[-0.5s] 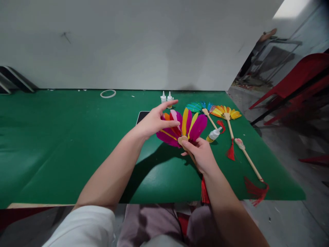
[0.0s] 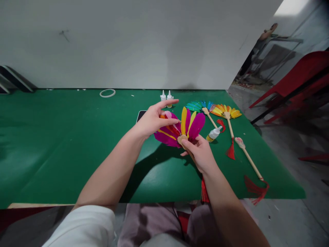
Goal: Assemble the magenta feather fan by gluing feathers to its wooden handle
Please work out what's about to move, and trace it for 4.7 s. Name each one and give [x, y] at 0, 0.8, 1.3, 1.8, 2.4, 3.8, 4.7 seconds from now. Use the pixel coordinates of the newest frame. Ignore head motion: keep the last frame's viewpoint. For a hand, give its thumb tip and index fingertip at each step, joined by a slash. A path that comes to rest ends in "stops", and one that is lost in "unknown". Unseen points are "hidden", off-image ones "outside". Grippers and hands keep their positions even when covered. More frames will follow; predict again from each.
left hand: [179, 121]/[179, 101] [178, 122]/[180, 105] [176, 119]/[177, 102] [175, 116]/[175, 101] [179, 127]/[181, 103] [178, 122]/[181, 101] [173, 113]/[175, 98]
right hand: [182, 140]/[183, 135] [181, 142]/[180, 136] [180, 142]/[180, 137] [181, 142]/[181, 139] [181, 141]/[182, 139] [177, 144]/[176, 140] [179, 144]/[178, 140]

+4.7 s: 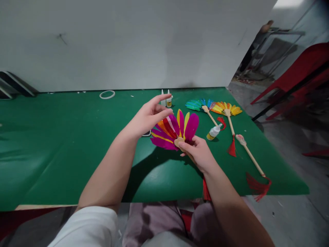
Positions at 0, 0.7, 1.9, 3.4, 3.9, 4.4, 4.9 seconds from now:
magenta feather fan with wooden handle: [177, 136] [188, 128] [186, 129] [179, 134] [181, 137] [188, 144] [188, 144]
left hand: [172, 112]/[173, 97] [171, 106]/[169, 92] [184, 119]/[178, 96] [190, 151]/[187, 137] [184, 143]/[184, 147] [194, 149]/[190, 150] [194, 149]/[191, 150]
right hand: [178, 143]/[178, 139] [188, 134]/[187, 132] [184, 135]/[184, 135] [189, 142]/[183, 128] [215, 133]/[216, 119] [209, 136]/[208, 139] [208, 138]/[206, 138]

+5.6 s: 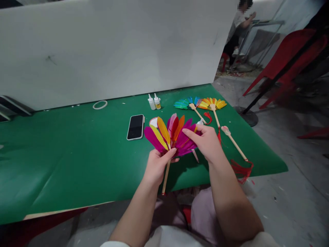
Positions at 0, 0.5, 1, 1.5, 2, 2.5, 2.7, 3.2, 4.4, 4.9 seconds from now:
magenta feather fan with wooden handle: [170, 141] [168, 140] [167, 136] [164, 133] [163, 131] [163, 130] [163, 130] [162, 132] stops
left hand: [176, 149]/[176, 145] [173, 145]/[173, 142] [171, 145]/[170, 141] [171, 147]/[169, 143] [170, 147]/[168, 142] [169, 146]/[166, 141] [169, 146]/[166, 141] [168, 143]/[167, 142] stops
right hand: [184, 129]/[183, 132] [183, 131]/[185, 134] [176, 134]/[175, 131] [171, 139]/[171, 137] stops

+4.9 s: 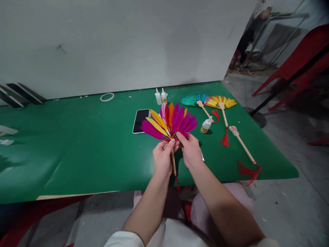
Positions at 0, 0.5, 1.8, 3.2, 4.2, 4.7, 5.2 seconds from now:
magenta feather fan with wooden handle: [170, 130] [173, 134] [172, 136] [173, 136] [169, 137] stops
left hand: [176, 140]/[174, 140] [165, 136]/[164, 134] [162, 136]/[161, 133] [159, 137]/[159, 138] [166, 139]/[166, 138] [173, 142]/[173, 143] [174, 142]/[174, 142]
right hand: [177, 133]/[178, 135] [177, 133]/[177, 132] [169, 139]/[169, 137] [167, 143]/[167, 142] [174, 137]/[175, 138] stops

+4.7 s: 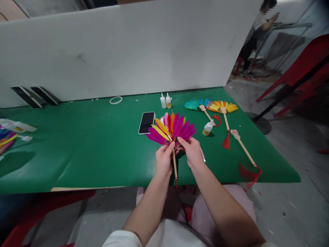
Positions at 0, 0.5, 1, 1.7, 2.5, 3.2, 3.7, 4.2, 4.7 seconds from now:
magenta feather fan with wooden handle: [172, 137] [173, 138] [172, 137] [173, 137] [171, 137] [168, 137] [173, 143] [177, 150] [178, 151]
left hand: [176, 142]/[176, 143] [177, 142]/[177, 142] [176, 142]/[175, 141] [177, 142]/[176, 142] [175, 141]/[174, 142] [171, 141]/[171, 140] [147, 140]/[154, 136] [161, 134]/[161, 121] [166, 136]/[168, 123]
right hand: [178, 138]/[179, 138] [178, 138]/[178, 138] [178, 138]/[176, 139] [177, 138]/[176, 137] [177, 138]/[176, 140] [175, 141]/[176, 141] [176, 160]/[174, 158] [184, 166]/[182, 163] [185, 167]/[182, 165]

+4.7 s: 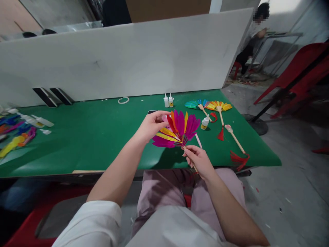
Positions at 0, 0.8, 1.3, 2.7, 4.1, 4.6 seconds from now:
left hand: [170, 123]/[172, 114] [170, 124]/[173, 112] [173, 125]/[175, 113] [165, 118]/[165, 112] [169, 122]/[167, 106] [166, 121]/[168, 100]

